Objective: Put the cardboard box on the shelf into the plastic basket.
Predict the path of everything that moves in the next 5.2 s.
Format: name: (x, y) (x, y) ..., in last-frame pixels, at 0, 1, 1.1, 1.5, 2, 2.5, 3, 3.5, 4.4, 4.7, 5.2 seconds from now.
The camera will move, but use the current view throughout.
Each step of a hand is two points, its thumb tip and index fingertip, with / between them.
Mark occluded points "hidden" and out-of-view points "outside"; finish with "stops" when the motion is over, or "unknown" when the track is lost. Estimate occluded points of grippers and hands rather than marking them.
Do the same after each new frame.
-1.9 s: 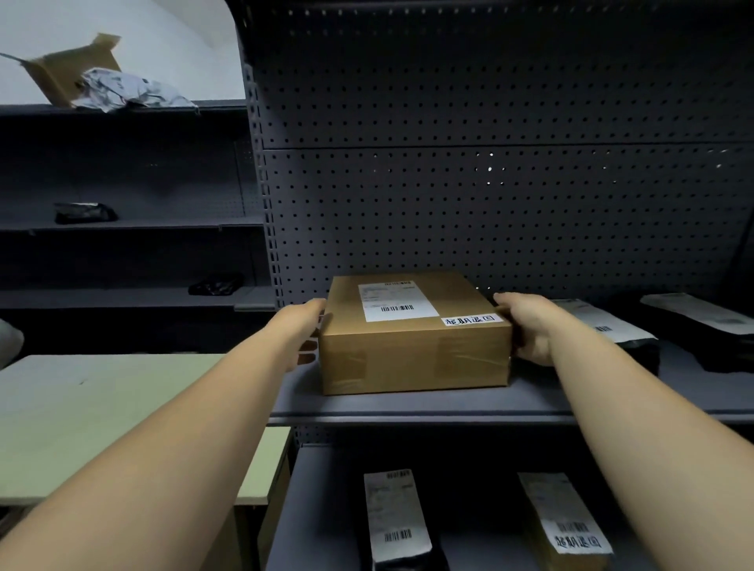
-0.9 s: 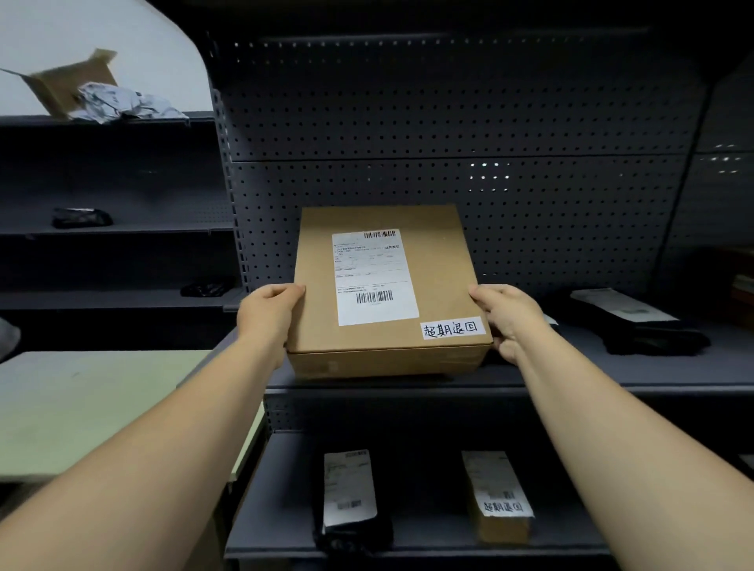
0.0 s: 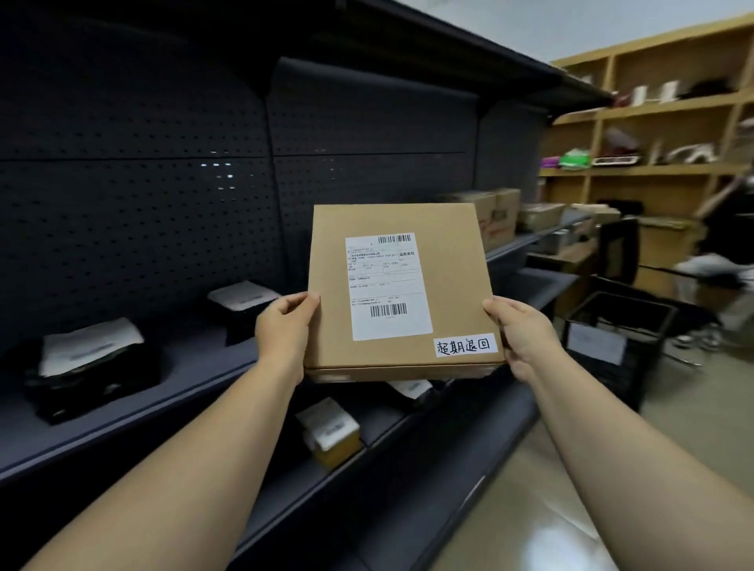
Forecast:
flat cardboard box: (401, 290) (592, 275) (596, 278) (613, 269) (626, 259) (623, 254) (622, 260) (622, 285) (615, 322) (613, 330) (612, 341)
left hand: (313, 290)/(315, 295) (531, 270)/(531, 270) (536, 272)/(535, 272) (561, 266)/(559, 266) (580, 260)/(579, 258) (585, 254)/(584, 253) (588, 260)/(587, 259) (593, 280)/(592, 281) (587, 314)/(587, 317) (584, 324)/(585, 325) (585, 334)/(585, 335)
right hand: (481, 300)/(481, 297) (660, 303)/(664, 299) (663, 303)/(666, 300) (668, 287)/(675, 289) (672, 274)/(678, 275) (661, 265)/(667, 267) (654, 270)/(659, 272) (651, 293)/(655, 298) (642, 329)/(643, 334) (640, 337)/(639, 340) (638, 350)/(637, 351)

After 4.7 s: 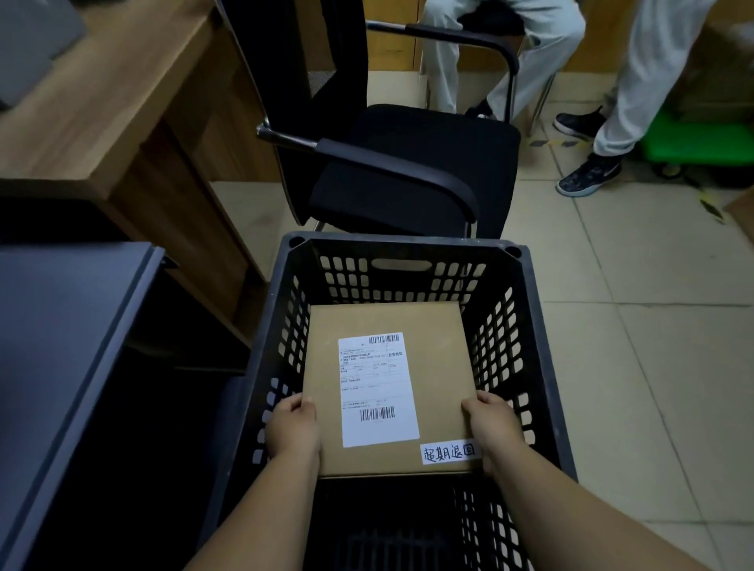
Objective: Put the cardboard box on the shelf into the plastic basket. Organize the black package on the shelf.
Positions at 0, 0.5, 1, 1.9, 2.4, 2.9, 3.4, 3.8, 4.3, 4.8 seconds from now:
flat cardboard box: (390, 387) (392, 383) (393, 377) (381, 408) (381, 408) (381, 408) hidden hidden hidden hidden
left hand: (304, 396)/(309, 393) (319, 385)/(323, 381) (323, 378)/(324, 377) (306, 339)/(295, 337) (60, 348)/(20, 376) unknown
right hand: (467, 400)/(461, 389) (459, 398)/(454, 389) (456, 392)/(457, 383) (431, 339)/(433, 314) (348, 280)/(364, 260) unknown

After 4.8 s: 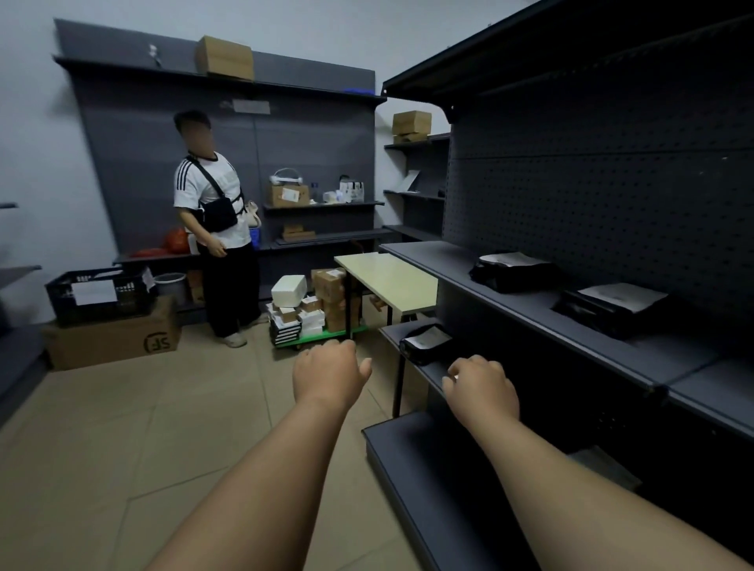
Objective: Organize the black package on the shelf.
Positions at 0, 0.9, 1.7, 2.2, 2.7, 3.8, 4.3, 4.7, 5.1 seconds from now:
black plastic package: (512, 271) (512, 271) (507, 272) (513, 275) (506, 249) (499, 250) (501, 266) stops
left hand: (367, 355)/(349, 350) (425, 262)/(418, 263) (491, 245)/(485, 257) (509, 249)/(508, 263) (493, 242)/(500, 239) (492, 241)/(495, 239) (498, 255)/(498, 259) (497, 258)/(493, 261) (498, 244)/(494, 247)
right hand: (448, 370)/(451, 364) (469, 269)/(477, 269) (530, 259)/(532, 264) (530, 261)/(524, 262) (521, 249)/(519, 242) (517, 252)/(516, 249) (518, 266)/(518, 264) (518, 268)/(518, 269) (533, 252)/(543, 258)

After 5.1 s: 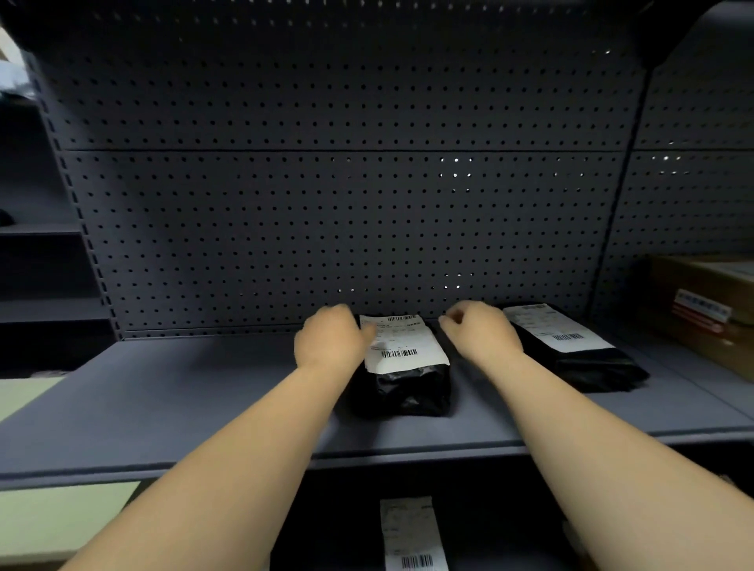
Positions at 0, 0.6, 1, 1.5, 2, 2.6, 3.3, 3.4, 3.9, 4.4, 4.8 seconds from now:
black plastic package: (569, 345) (569, 345) (569, 345) (572, 347) (567, 346) (579, 318) (596, 305) (599, 303) (583, 318) (568, 350) (568, 352)
left hand: (368, 321)/(348, 326) (470, 316)/(442, 315) (529, 309)/(505, 322) (536, 311)/(514, 324) (527, 311)/(520, 331) (536, 310)/(540, 312) (546, 313)/(547, 304) (547, 313)/(548, 302) (533, 310)/(536, 312) (523, 334)/(519, 340) (520, 331)/(520, 341)
right hand: (442, 314)/(447, 316) (519, 315)/(518, 303) (599, 304)/(593, 294) (598, 315)/(591, 322) (582, 322)/(583, 334) (597, 307)/(593, 310) (611, 306)/(613, 302) (612, 306)/(615, 301) (593, 304)/(598, 310) (573, 332)/(586, 339) (575, 330)/(584, 339)

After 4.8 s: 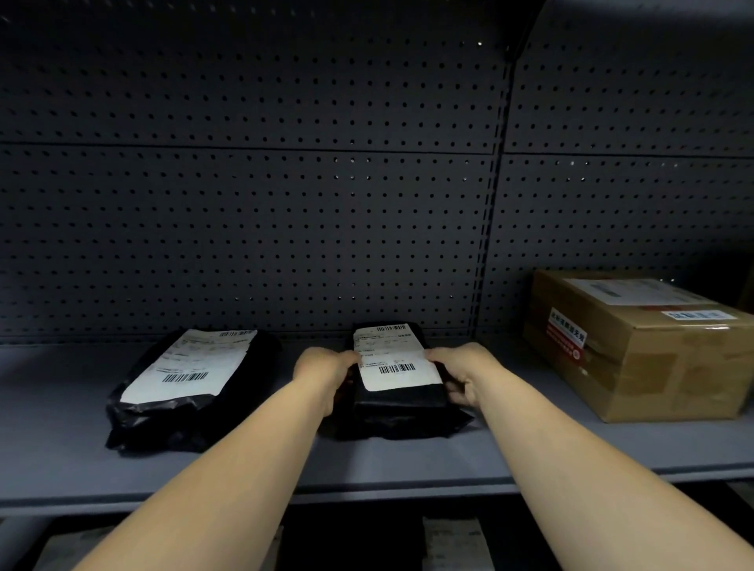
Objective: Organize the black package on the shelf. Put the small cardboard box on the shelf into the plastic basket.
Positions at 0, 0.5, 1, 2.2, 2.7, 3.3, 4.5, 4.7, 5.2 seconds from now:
black plastic package: (396, 379) (419, 387) stops
small cardboard box with red print: (643, 344) (643, 344) (643, 344) (641, 344) (644, 316) (667, 312) (659, 316) (639, 306) (559, 296)
left hand: (360, 351)/(355, 364) (379, 338)/(364, 333) (451, 324)/(425, 328) (610, 301)/(596, 318) (618, 310)/(603, 300) (650, 353)/(637, 322) (705, 206)/(656, 208) (671, 198)/(622, 204) (513, 232)/(487, 240)
right hand: (422, 352)/(427, 363) (434, 336)/(442, 326) (509, 319)/(515, 304) (712, 301)/(697, 317) (723, 314)/(701, 307) (753, 346)/(752, 326) (746, 344)/(748, 323) (732, 316)/(716, 318) (661, 286)/(638, 288)

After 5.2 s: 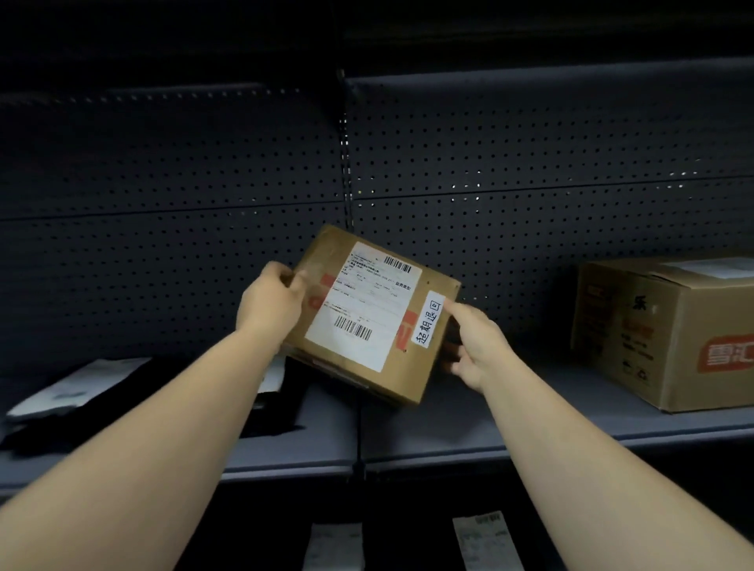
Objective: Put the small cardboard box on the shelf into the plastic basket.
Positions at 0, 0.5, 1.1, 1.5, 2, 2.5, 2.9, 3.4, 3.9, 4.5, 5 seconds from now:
small cardboard box with red print: (370, 313) (382, 317) (397, 330) (459, 331) outside outside outside outside outside outside outside
left hand: (299, 267)/(292, 273) (304, 310)/(307, 315) (318, 315)/(321, 326) (371, 310)/(373, 323) (631, 341)/(630, 361) outside outside outside outside outside outside
right hand: (437, 300)/(440, 303) (456, 301)/(448, 290) (478, 321)/(475, 305) (554, 322)/(550, 308) outside outside unknown

